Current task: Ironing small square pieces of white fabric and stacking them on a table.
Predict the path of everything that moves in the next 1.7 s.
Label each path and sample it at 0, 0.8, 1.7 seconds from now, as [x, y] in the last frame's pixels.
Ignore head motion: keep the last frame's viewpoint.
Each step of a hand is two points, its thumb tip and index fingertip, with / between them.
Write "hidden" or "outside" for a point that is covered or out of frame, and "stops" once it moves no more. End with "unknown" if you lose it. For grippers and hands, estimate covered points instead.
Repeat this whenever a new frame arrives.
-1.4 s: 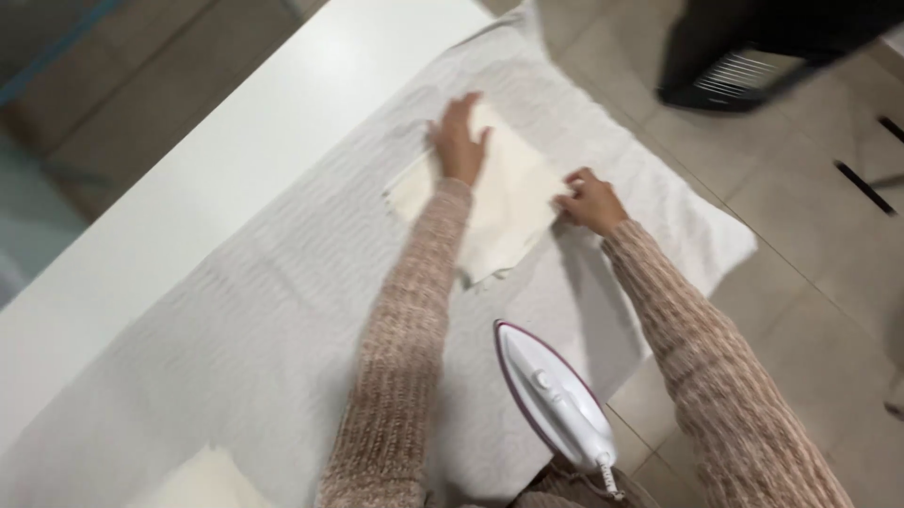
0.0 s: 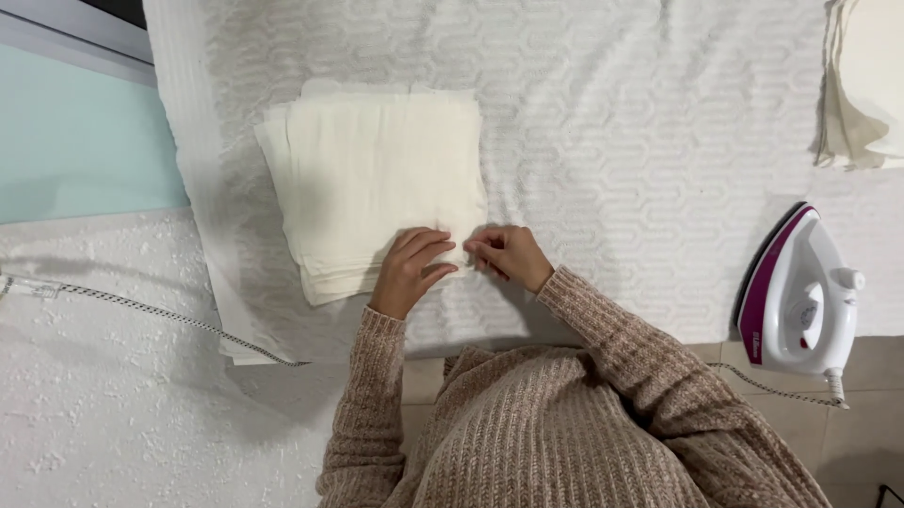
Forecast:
square white fabric piece: [384, 176] [408, 169] [608, 208]
left hand: [454, 262]/[451, 245] [396, 235]/[408, 219] [611, 305]/[614, 302]
right hand: [469, 245]/[470, 249] [491, 225]/[505, 238] [715, 187]/[720, 178]

